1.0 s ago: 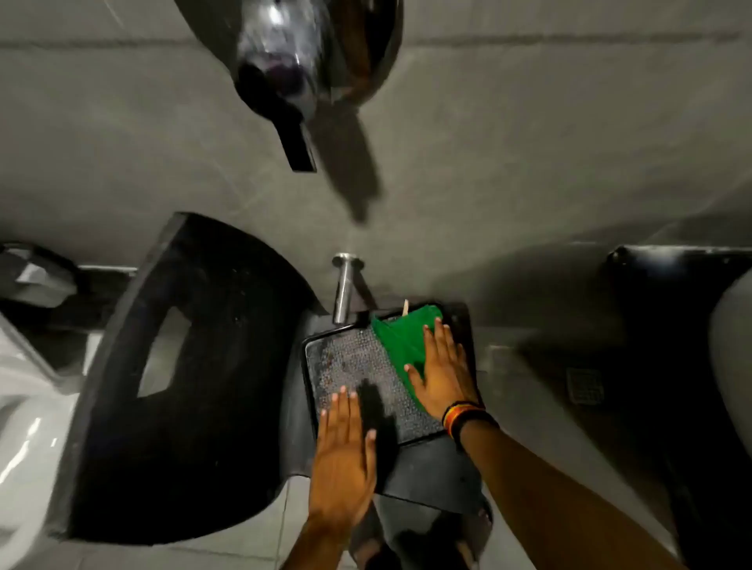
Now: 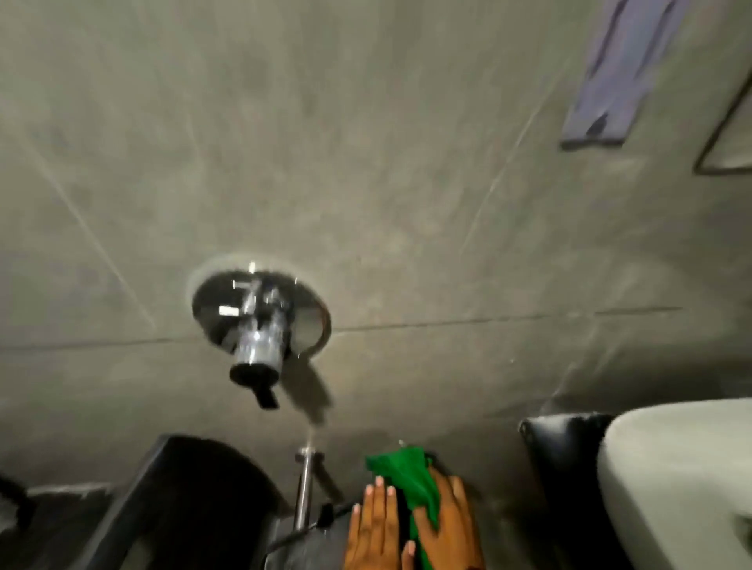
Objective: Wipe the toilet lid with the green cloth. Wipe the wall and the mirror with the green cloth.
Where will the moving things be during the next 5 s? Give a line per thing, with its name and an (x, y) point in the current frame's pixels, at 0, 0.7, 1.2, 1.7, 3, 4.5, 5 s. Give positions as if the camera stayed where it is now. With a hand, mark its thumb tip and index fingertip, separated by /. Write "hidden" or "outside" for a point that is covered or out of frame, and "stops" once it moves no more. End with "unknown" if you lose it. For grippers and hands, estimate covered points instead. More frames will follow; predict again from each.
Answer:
green cloth: (410, 482) outside outside hidden hidden outside outside
left hand: (400, 520)/(380, 466) outside outside outside outside outside outside
right hand: (416, 515)/(422, 470) outside (691, 133)/outside unknown

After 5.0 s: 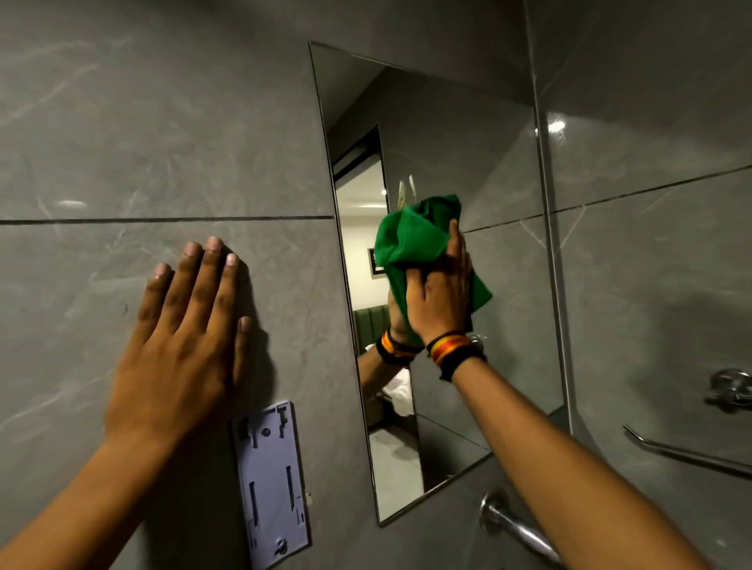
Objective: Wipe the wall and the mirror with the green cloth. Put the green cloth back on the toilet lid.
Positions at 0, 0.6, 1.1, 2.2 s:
green cloth: (428, 250) (397, 196) (195, 234) outside
left hand: (244, 323)/(223, 254) (242, 318)/(226, 258) (15, 384)/outside unknown
right hand: (409, 262)/(449, 225) (408, 234)/(412, 169) (191, 264)/(191, 194) outside

